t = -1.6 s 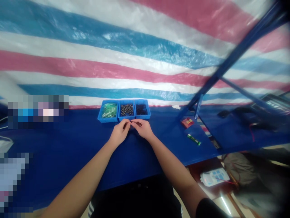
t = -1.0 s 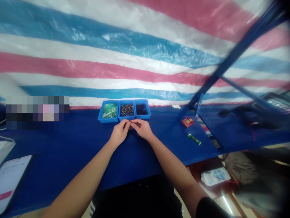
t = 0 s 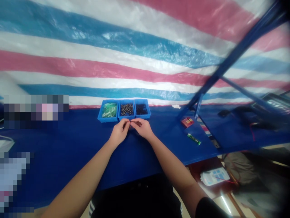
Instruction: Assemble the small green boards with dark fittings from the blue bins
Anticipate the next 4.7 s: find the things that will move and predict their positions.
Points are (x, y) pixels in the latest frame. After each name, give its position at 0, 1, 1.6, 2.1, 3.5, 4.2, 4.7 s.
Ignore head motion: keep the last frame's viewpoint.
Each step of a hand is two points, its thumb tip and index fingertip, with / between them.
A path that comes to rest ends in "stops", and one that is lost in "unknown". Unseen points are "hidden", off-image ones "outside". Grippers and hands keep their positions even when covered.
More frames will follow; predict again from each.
left hand: (130, 124)/(130, 124) (130, 124)/(130, 122) (130, 124)/(130, 122) (130, 124)/(130, 123) (128, 123)/(129, 126) (124, 124)/(123, 124) (125, 125)/(124, 126)
right hand: (131, 124)/(131, 122) (132, 124)/(131, 121) (132, 123)/(131, 121) (132, 124)/(131, 121) (133, 122)/(133, 113) (137, 121)/(134, 120) (135, 124)/(132, 122)

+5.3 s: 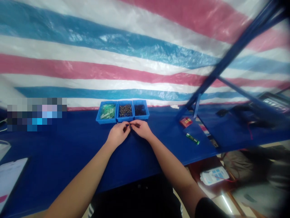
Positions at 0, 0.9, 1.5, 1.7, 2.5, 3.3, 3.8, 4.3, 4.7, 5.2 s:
left hand: (129, 128)/(129, 125) (129, 126)/(129, 124) (128, 126)/(129, 123) (128, 125)/(129, 124) (128, 125)/(129, 124) (128, 125)/(128, 127) (128, 125)/(128, 125) (126, 124)/(126, 128) (121, 123)/(118, 125) (122, 127)/(122, 126)

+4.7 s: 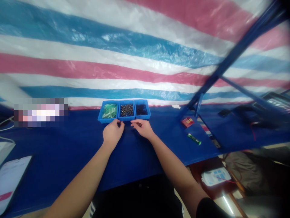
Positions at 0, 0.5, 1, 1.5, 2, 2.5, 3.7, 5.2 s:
left hand: (123, 123)/(120, 124) (124, 126)/(124, 125) (131, 126)/(130, 125) (130, 125)/(130, 125) (130, 125)/(131, 124) (130, 125)/(130, 124) (129, 125)/(129, 128) (122, 122)/(121, 128)
right hand: (134, 124)/(131, 122) (133, 126)/(130, 124) (132, 126)/(129, 124) (132, 125)/(130, 122) (132, 124)/(131, 122) (132, 124)/(131, 121) (131, 126)/(130, 123) (132, 121)/(132, 114)

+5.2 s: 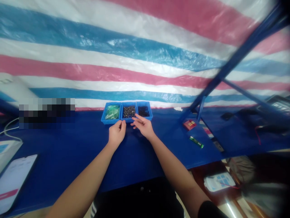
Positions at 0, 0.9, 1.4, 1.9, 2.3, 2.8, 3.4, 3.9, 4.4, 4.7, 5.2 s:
blue plastic bin: (111, 113) (112, 113) (112, 113) (106, 111) (124, 117) (137, 117) (140, 124) (141, 125) (136, 122) (138, 122) (112, 111)
clear bag of green boards: (112, 112) (112, 112) (113, 113) (106, 112) (125, 118) (140, 131) (142, 135) (144, 135) (141, 132) (142, 133) (139, 130)
left hand: (125, 123)/(123, 130) (105, 119)/(103, 121) (105, 118)/(103, 119) (95, 119)/(93, 117) (116, 125)/(115, 118) (130, 130)/(136, 124) (139, 134)/(136, 122) (138, 137)/(138, 126) (136, 133)/(131, 122) (136, 133)/(130, 122) (106, 119)/(99, 113)
right hand: (135, 123)/(134, 115) (140, 122)/(138, 121) (142, 122)/(142, 116) (140, 122)/(138, 119) (144, 117)/(134, 121) (146, 117)/(134, 122) (147, 119)/(137, 121) (149, 119)/(137, 118) (147, 119)/(136, 119) (147, 119)/(136, 120) (147, 119)/(139, 118)

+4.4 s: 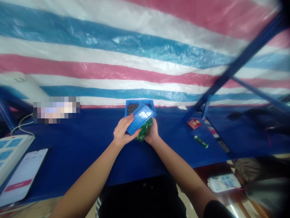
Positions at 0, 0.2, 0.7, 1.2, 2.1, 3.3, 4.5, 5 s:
blue plastic bin: (140, 119) (142, 120) (117, 108) (114, 112) stops
blue bin of dark metal fittings: (132, 108) (132, 108) (132, 108) (132, 108) (132, 108) (144, 114) (128, 119) (128, 118)
clear bag of green boards: (145, 130) (146, 130) (142, 128) (142, 127) (139, 136) (140, 143) stops
left hand: (139, 130)/(135, 120) (140, 130)/(135, 120) (110, 117)/(104, 110) (106, 113)/(105, 115) (130, 118)/(130, 117) (137, 126)/(139, 122) (123, 124)/(117, 114) (123, 124)/(116, 114)
right hand: (151, 117)/(140, 117) (150, 117)/(140, 117) (151, 117)/(143, 116) (148, 116)/(143, 115) (136, 127)/(134, 124) (149, 116)/(147, 113) (141, 121)/(137, 119) (140, 122)/(135, 117)

